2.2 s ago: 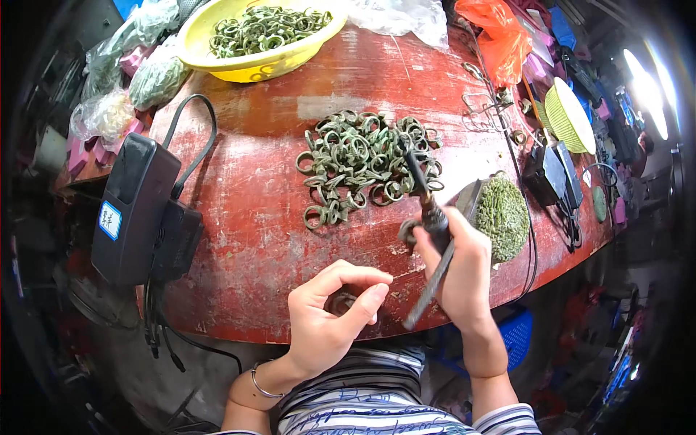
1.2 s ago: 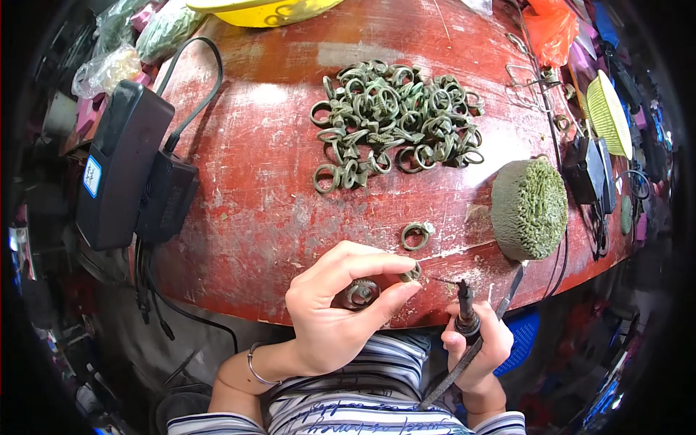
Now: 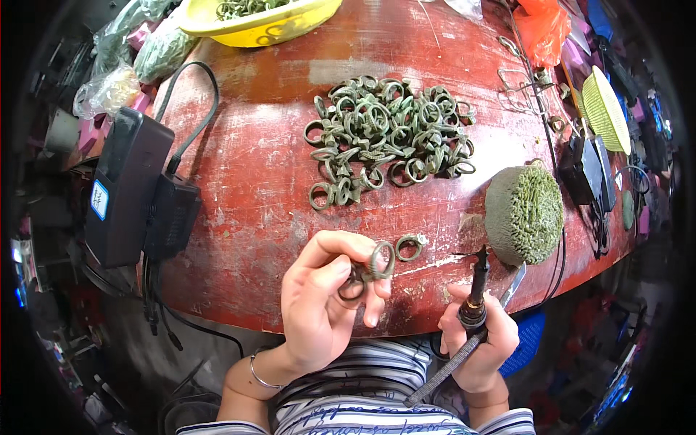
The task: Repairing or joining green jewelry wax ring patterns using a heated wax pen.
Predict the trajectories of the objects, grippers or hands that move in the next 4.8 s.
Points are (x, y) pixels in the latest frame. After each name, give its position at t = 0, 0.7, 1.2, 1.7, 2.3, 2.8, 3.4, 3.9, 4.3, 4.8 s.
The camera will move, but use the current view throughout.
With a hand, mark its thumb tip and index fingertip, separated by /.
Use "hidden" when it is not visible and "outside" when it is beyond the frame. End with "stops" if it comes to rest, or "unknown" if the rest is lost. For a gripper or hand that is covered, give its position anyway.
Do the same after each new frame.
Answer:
black heated wax pen: (474, 304) (475, 314) (465, 320) (458, 322) (459, 325) (468, 323) (460, 320) (452, 318) (453, 316) (472, 310)
small bunch of green wax rings: (350, 286) (381, 282) (358, 305) (358, 307) (359, 307) (358, 306) (368, 313) (371, 316) (370, 316) (338, 279)
green wax ring: (409, 248) (426, 259) (413, 283) (413, 282) (413, 282) (412, 284) (415, 275) (409, 273) (409, 273) (367, 279)
left hand: (350, 260)/(362, 248) (413, 265)/(418, 242) (406, 301)/(406, 266) (402, 297)/(404, 268) (408, 299)/(406, 264) (408, 300)/(405, 266) (409, 298)/(402, 284) (394, 300)/(401, 287) (401, 299)/(407, 281) (338, 234)/(354, 236)
right hand: (432, 321)/(456, 291) (433, 335)/(460, 295) (431, 337)/(458, 318) (429, 341)/(459, 320) (429, 341)/(459, 321) (436, 340)/(461, 321) (429, 336)/(457, 318) (423, 337)/(457, 317) (422, 336)/(456, 313) (462, 324)/(464, 316)

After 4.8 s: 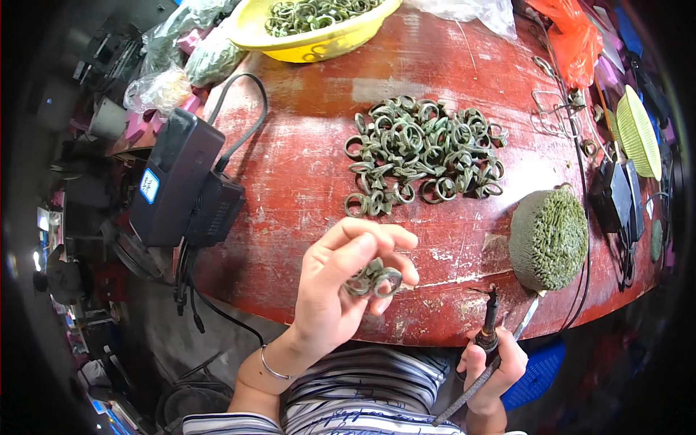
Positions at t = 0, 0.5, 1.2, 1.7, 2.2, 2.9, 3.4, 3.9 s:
black heated wax pen: (488, 331) (487, 328) (479, 339) (479, 404) (475, 344) (470, 340) (473, 342) (487, 344)
metal scalpel with wrapped handle: (494, 364) (495, 361) (470, 381) outside (474, 385) (482, 373) (484, 373) (490, 374)
small bunch of green wax rings: (362, 279) (344, 230) (385, 338) (360, 392) (372, 329) (374, 314) stops
green wax ring: (356, 204) (358, 208) (442, 326) (430, 400) (430, 315) (428, 289) stops
left hand: (367, 239)/(382, 243) (364, 220)/(360, 200) (437, 343)/(443, 322) (413, 401)/(425, 381) (418, 320)/(419, 305) (414, 304)/(411, 284) stops
right hand: (475, 342)/(480, 336) (474, 339)/(477, 334) (431, 350)/(457, 319) (417, 409)/(433, 400) (443, 358)/(473, 345) (439, 351)/(473, 336) (440, 352)/(474, 338) (448, 357)/(477, 341)

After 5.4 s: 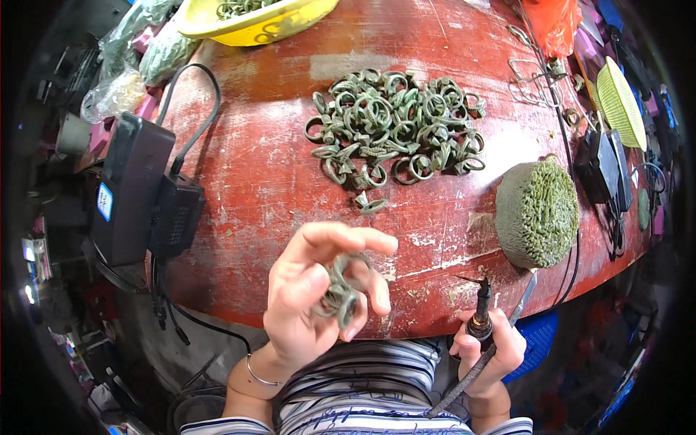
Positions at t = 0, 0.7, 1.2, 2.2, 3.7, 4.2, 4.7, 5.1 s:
black heated wax pen: (481, 320) (470, 322) (497, 321) (483, 328) (460, 329) (480, 325) (479, 318) (477, 318)
metal scalpel with wrapped handle: (489, 352) (479, 361) (481, 365) (489, 360) (480, 360) (490, 359) (491, 352) (491, 353)
small bunch of green wax rings: (338, 296) (365, 289) (375, 323) (364, 314) (355, 297) (362, 297) (331, 220) (340, 212)
green wax ring: (370, 203) (415, 276) (439, 307) (427, 297) (411, 289) (404, 267) hidden hidden
left hand: (322, 266)/(355, 237) (416, 289)/(415, 275) (427, 329)/(422, 304) (414, 316)/(403, 301) (399, 275)/(384, 289) (377, 263)/(388, 254) (332, 199)/(361, 181) (359, 193)/(351, 165)
right hand: (443, 339)/(469, 316) (426, 341)/(456, 307) (436, 331)/(456, 304) (446, 344)/(469, 321) (428, 346)/(463, 325) (451, 343)/(466, 326) (452, 338)/(465, 320) (466, 336)/(466, 321)

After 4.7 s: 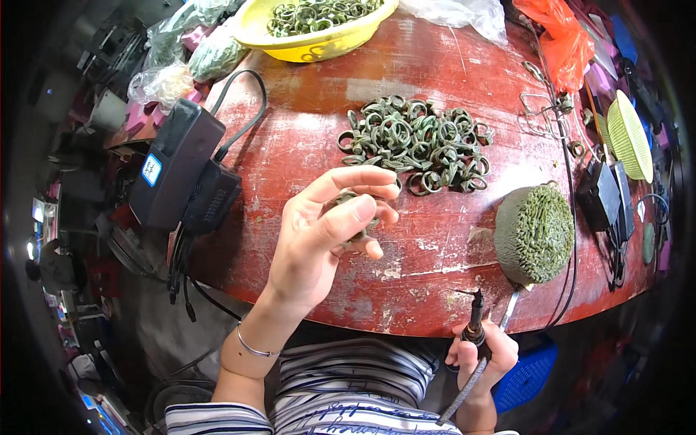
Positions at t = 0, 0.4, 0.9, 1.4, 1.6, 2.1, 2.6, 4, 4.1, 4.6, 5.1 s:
metal scalpel with wrapped handle: (483, 362) (483, 362) (478, 365) (481, 362) (481, 361) (484, 363) (477, 362) (482, 361) (482, 361) (479, 363) (467, 360)
small bunch of green wax rings: (353, 212) (360, 215) (383, 289) (370, 294) (369, 295) (366, 297) (374, 318) (393, 282) (399, 279) (379, 286) (388, 309)
green wax ring: hidden hidden (423, 245) (423, 245) (423, 245) (423, 245) (423, 245) (423, 245) (422, 240) (427, 274) (441, 303)
left hand: (357, 193)/(381, 185) (378, 200)/(374, 175) (416, 279)/(420, 261) (413, 291)/(410, 264) (414, 291)/(410, 266) (405, 291)/(412, 269) (406, 301)/(423, 279) (423, 277)/(429, 259) (425, 271)/(432, 250) (418, 290)/(417, 272) (431, 322)/(431, 304)
right hand: (447, 344)/(462, 330) (460, 341)/(462, 331) (443, 342)/(462, 328) (438, 345)/(464, 332) (439, 344)/(464, 332) (446, 346)/(465, 333) (434, 343)/(461, 330) (445, 342)/(462, 329) (444, 342)/(461, 329) (441, 344)/(460, 329) (423, 338)/(446, 305)

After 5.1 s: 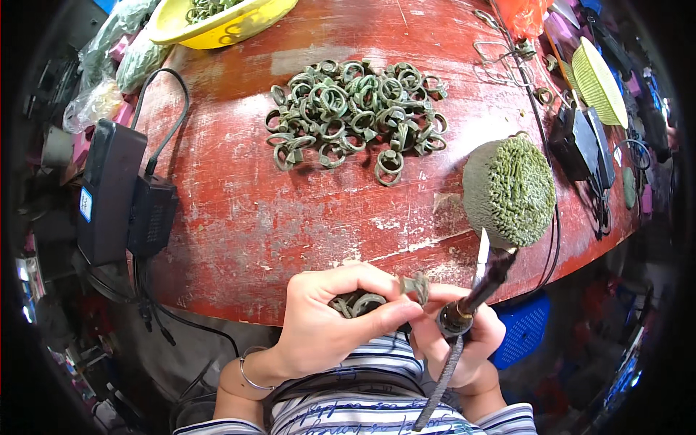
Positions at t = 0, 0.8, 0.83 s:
black heated wax pen: (463, 309) (447, 312) (444, 311)
small bunch of green wax rings: (357, 304) (325, 298) (325, 298)
green wax ring: (416, 287) (375, 266) (374, 265)
left hand: (408, 312)/(405, 292) (370, 286)/(359, 260) (369, 287)/(359, 259)
right hand: (404, 327)/(423, 288) (416, 328)/(445, 309) (414, 328)/(444, 308)

